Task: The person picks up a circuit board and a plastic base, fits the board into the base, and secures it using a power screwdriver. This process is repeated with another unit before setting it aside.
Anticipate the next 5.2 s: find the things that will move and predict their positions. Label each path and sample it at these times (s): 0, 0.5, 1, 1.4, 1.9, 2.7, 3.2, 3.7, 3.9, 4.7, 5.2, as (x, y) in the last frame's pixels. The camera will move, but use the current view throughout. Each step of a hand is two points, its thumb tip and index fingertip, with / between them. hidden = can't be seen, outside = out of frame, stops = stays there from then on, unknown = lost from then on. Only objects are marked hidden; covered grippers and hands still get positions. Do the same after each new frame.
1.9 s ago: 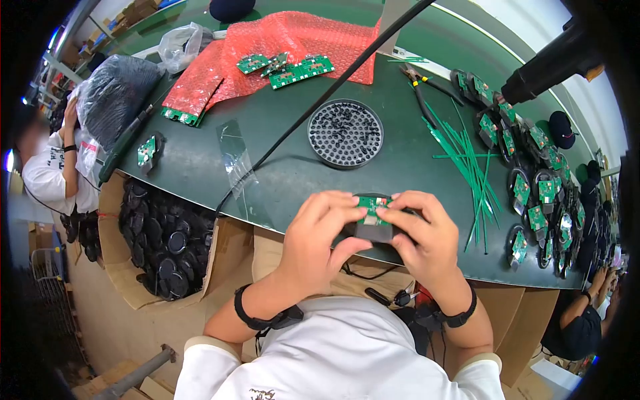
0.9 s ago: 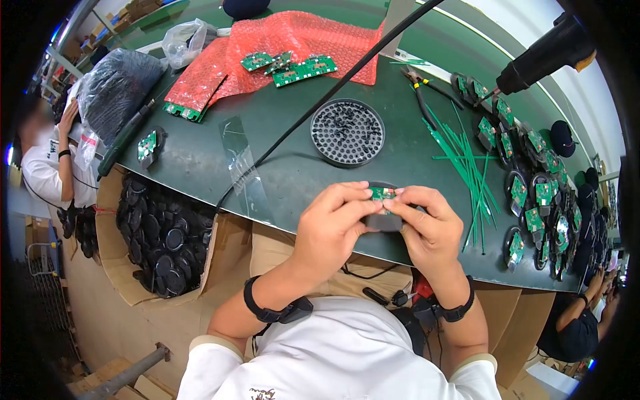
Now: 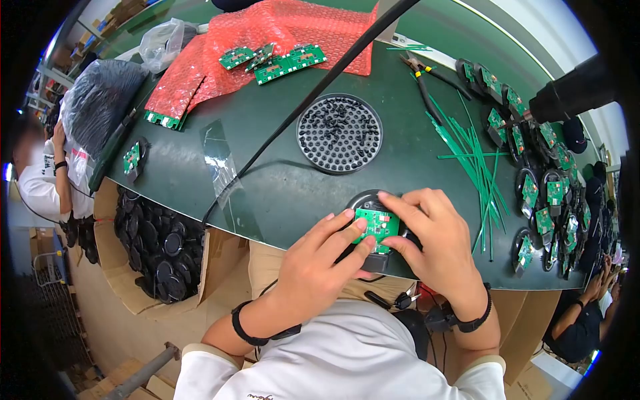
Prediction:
round black plastic base: (373, 203) (374, 203) (366, 272) (366, 272) (366, 272) (366, 272) (366, 272) (366, 272) (366, 272) (369, 209) (365, 209)
black and yellow power screwdriver: (572, 90) (572, 90) (572, 90) hidden hidden (582, 194) (566, 193) (574, 223) (564, 212) (514, 181) (496, 178)
left hand: (363, 275)/(371, 239) (364, 276)/(370, 240) (353, 191)/(348, 170) (362, 151)/(358, 145) (350, 154)/(352, 148) (364, 223)/(366, 210) (368, 225)/(372, 209) (369, 224)/(374, 209) (370, 225)/(376, 210) (377, 279)/(375, 236) (377, 279)/(375, 236)
right hand: (390, 238)/(387, 208) (388, 241)/(383, 211) (464, 181)/(479, 165) unknown

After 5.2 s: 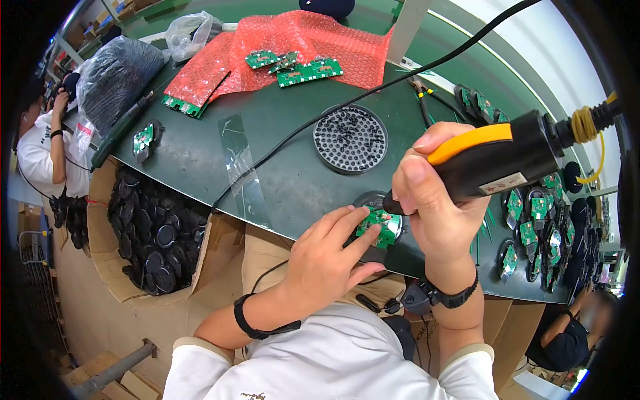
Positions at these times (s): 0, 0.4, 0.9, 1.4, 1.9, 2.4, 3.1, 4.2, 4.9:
round black plastic base: (373, 202) (372, 201) (371, 200) (369, 201) (377, 204) (396, 217) (420, 270) hidden hidden
green circuit board: (380, 226) (380, 226) (380, 226) (379, 228) (378, 227) (390, 241) (422, 252) hidden hidden
black and yellow power screwdriver: (483, 161) (478, 157) (485, 165) (478, 176) (487, 149) (556, 96) (542, 84) stops
left hand: (377, 270)/(379, 228) (375, 268)/(375, 230) (375, 268)/(375, 230) (372, 268)/(372, 230) (374, 270)/(377, 228) (373, 280)/(386, 228) (395, 268)/(408, 246) (365, 222)/(373, 214) (339, 221)/(341, 212)
right hand: (401, 158)/(423, 137) (385, 156)/(410, 133) (387, 159)/(415, 137) (368, 177)/(395, 160) (411, 159)/(433, 121) (527, 148)/(558, 120) (422, 270)/(438, 257) (561, 291)/(564, 289) (511, 249)/(510, 243)

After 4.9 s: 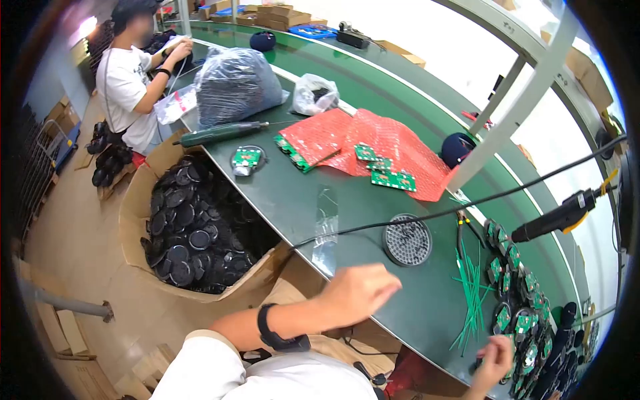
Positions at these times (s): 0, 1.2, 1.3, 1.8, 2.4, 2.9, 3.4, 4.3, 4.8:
round black plastic base: hidden hidden hidden hidden hidden (257, 208) (366, 266) (358, 277) (368, 278)
green circuit board: (404, 182) (404, 182) (404, 182) (404, 182) (404, 182) (404, 182) (404, 182) (402, 181) (410, 195)
left hand: (392, 290)/(395, 285) (212, 221)/(213, 217) (216, 260)/(223, 252) (222, 266)/(229, 260) (220, 255)/(219, 247) (288, 184)/(279, 176) (360, 252)/(368, 234) (342, 294)/(354, 265) (356, 298)/(362, 270)
right hand: (492, 344)/(492, 339) (476, 377)/(481, 374) (472, 377)/(477, 374) (446, 382)/(450, 380) (406, 336)/(411, 336) (405, 334)/(410, 334) (373, 284)/(381, 265) (401, 179)/(410, 174) (403, 188)/(416, 191)

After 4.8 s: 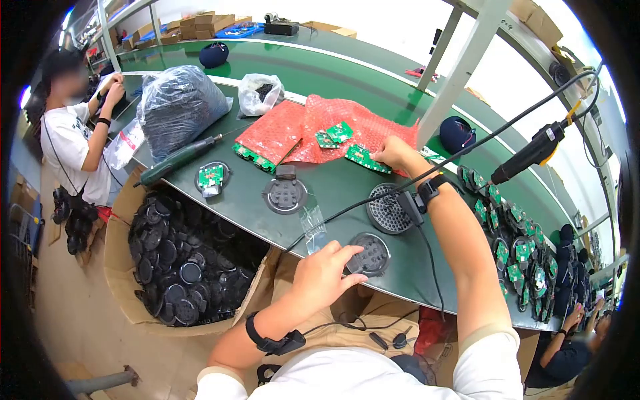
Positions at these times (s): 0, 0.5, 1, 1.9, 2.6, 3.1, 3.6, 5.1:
round black plastic base: (366, 255) (395, 262) (404, 267) (405, 271) (406, 284) (415, 275) (412, 262) (421, 256)
green circuit board: (379, 164) (405, 172) (421, 246) (411, 245) (407, 270) (415, 263) (401, 243) (420, 248)
left hand: (362, 278)/(359, 250) (391, 289)/(392, 262) (403, 299)/(407, 277) (386, 242)/(384, 224) (398, 299)/(408, 265) (419, 279)/(419, 253) (398, 253)/(406, 235) (412, 262)/(419, 246)
right hand: (370, 159)/(383, 159) (407, 159)/(406, 161) (428, 237)/(427, 235) (424, 244)/(423, 235) (414, 275)/(416, 257) (425, 262)/(425, 257) (422, 261)/(425, 246) (426, 262)/(425, 245)

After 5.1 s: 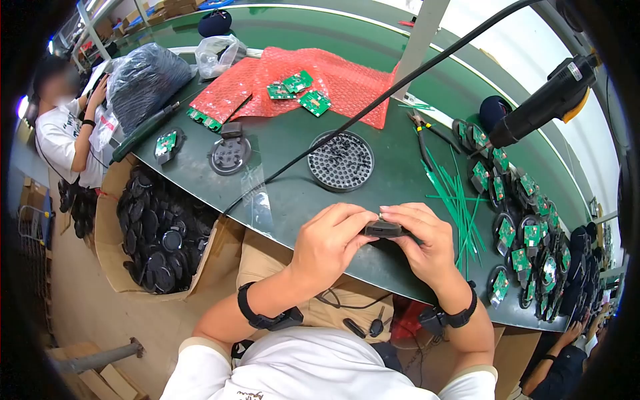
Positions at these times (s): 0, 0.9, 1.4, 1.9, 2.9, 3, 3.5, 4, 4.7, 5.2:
round black plastic base: (383, 229) (383, 233) (383, 237) (389, 233) (366, 222) (366, 221) (365, 221) (385, 193) (378, 218) (387, 181)
green circuit board: (382, 218) (380, 219) (380, 220) (386, 223) (367, 243) (367, 244) (365, 244) (383, 206) (382, 208) (392, 189)
left hand: (368, 237)/(373, 215) (373, 242)/(378, 219) (374, 240)/(378, 222) (379, 243)/(378, 222) (354, 271)/(363, 252) (359, 279)/(366, 254) (359, 282)/(364, 253) (386, 245)/(388, 217) (232, 145)/(225, 125) (215, 143)/(211, 126)
right hand: (391, 237)/(386, 214) (388, 239)/(385, 218) (394, 240)/(387, 220) (391, 238)/(391, 223) (396, 256)/(377, 241) (386, 251)/(377, 231) (376, 250)/(374, 234) (396, 224)/(398, 209) (394, 226)/(395, 215) (317, 117)/(319, 101)

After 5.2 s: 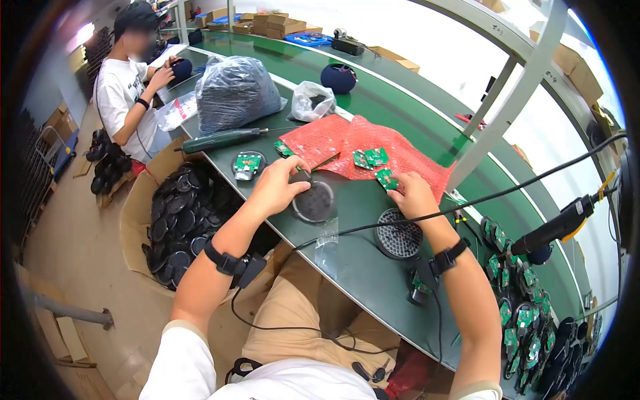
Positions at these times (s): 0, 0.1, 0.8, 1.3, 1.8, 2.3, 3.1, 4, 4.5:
round black plastic base: (312, 199) (316, 198) (369, 273) (376, 282) (377, 284) (377, 284) (372, 300) (393, 285) (396, 283)
green circuit board: (387, 180) (386, 178) (419, 300) (413, 288) (390, 280) (400, 279) (378, 285) (393, 273) (395, 273)
left hand: (303, 185)/(304, 169) (304, 191)/(304, 174) (357, 287)/(354, 262) (375, 321)/(357, 294) (380, 284)/(389, 255) (379, 289)/(391, 275) (354, 316)/(378, 282) (382, 293)/(393, 271) (383, 288)/(390, 271)
right hand: (388, 193)/(392, 180) (386, 190)/(391, 179) (416, 315)/(423, 291) (412, 305)/(426, 280) (401, 289)/(407, 263) (406, 287)/(408, 271) (385, 302)/(387, 282) (397, 292)/(398, 274) (397, 290)/(399, 272)

